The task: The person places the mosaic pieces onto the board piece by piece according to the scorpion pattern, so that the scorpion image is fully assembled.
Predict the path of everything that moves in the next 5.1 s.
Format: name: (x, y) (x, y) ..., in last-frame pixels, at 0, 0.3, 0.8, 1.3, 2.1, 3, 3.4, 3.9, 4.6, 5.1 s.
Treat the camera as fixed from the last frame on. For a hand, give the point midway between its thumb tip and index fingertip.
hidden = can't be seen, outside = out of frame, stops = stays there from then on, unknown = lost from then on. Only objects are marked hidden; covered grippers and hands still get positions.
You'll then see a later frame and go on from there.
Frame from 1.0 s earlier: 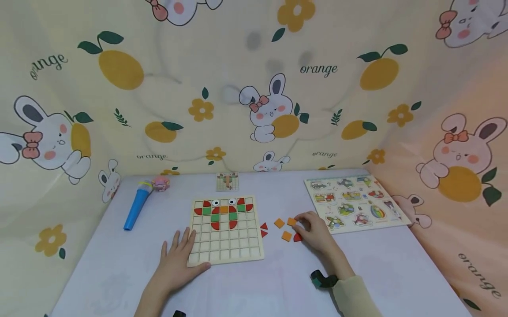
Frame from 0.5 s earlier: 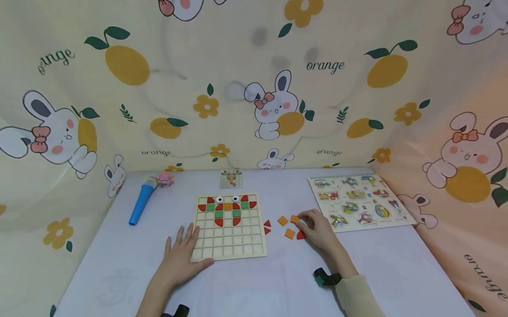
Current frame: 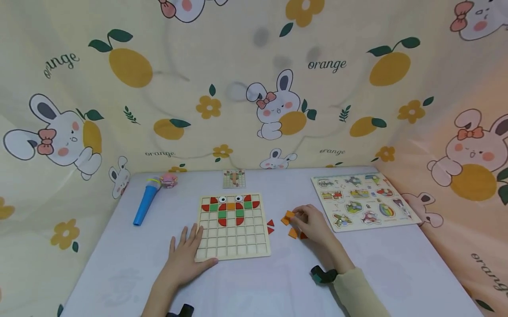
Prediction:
orange square tile: (290, 215) (270, 210) (232, 211) stops
orange square tile: (285, 221) (285, 221) (285, 221) (285, 221) (285, 221) (285, 221) (285, 221) (286, 219) (287, 217) (258, 211)
right hand: (296, 216) (276, 212) (240, 211) (237, 214) (238, 213) (290, 214) (293, 221) (293, 220) (293, 218) (264, 212)

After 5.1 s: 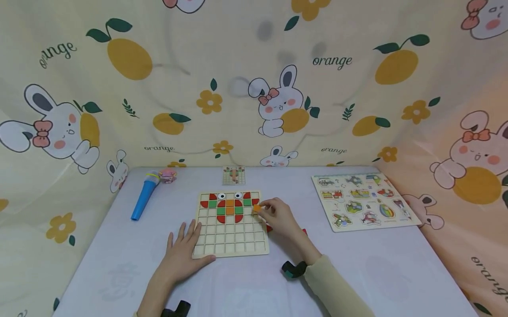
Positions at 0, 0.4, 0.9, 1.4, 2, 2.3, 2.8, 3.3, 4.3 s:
orange square tile: (257, 209) (232, 213) (231, 216) stops
orange square tile: (292, 232) (292, 232) (292, 232) (292, 232) (292, 232) (292, 232) (292, 232) (294, 231) (282, 221)
right hand: (263, 210) (239, 214) (235, 217) (236, 219) (238, 217) (254, 211) (300, 217) (297, 232) (286, 223)

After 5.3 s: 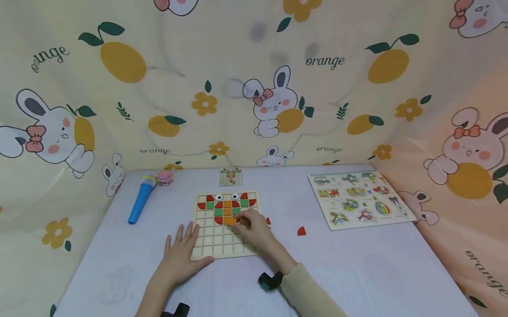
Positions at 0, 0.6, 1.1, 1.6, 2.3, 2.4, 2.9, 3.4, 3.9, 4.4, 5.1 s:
red quarter-circle tile: (302, 232) (302, 232) (302, 232) (302, 232) (302, 232) (302, 232) (302, 232) (300, 230) (294, 228) (292, 227) (291, 222)
right hand: (236, 222) (233, 227) (233, 229) (234, 227) (282, 208) (291, 209) (304, 233) (306, 233) (300, 229) (299, 227) (297, 223)

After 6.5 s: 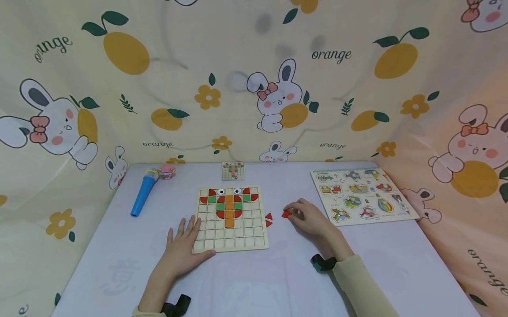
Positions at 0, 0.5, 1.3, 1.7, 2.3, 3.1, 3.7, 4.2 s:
red quarter-circle tile: (287, 215) (270, 213) (231, 233) stops
right hand: (291, 214) (275, 214) (235, 235) (236, 232) (235, 233) (274, 211) (275, 217) (276, 218)

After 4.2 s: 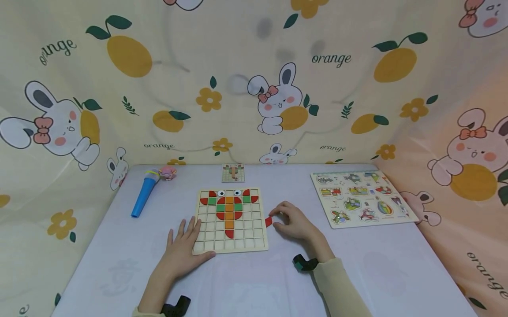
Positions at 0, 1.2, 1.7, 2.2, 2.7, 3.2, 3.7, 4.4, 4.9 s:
red triangle tile: (268, 224) (260, 212) (239, 235) stops
right hand: (276, 220) (265, 213) (244, 235) (246, 234) (246, 234) (246, 234) (250, 222) (271, 223) (272, 223)

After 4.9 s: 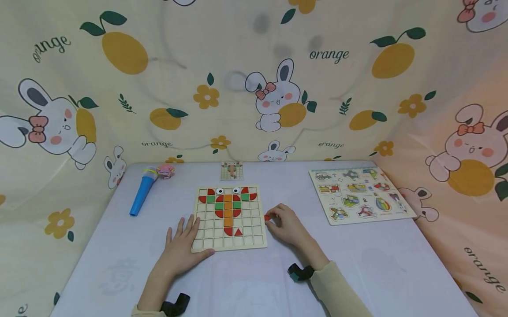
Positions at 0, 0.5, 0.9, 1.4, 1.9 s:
red triangle tile: (268, 217) (271, 214) (264, 213) (242, 233) (239, 238)
right hand: (270, 220) (274, 216) (267, 217) (245, 237) (242, 240)

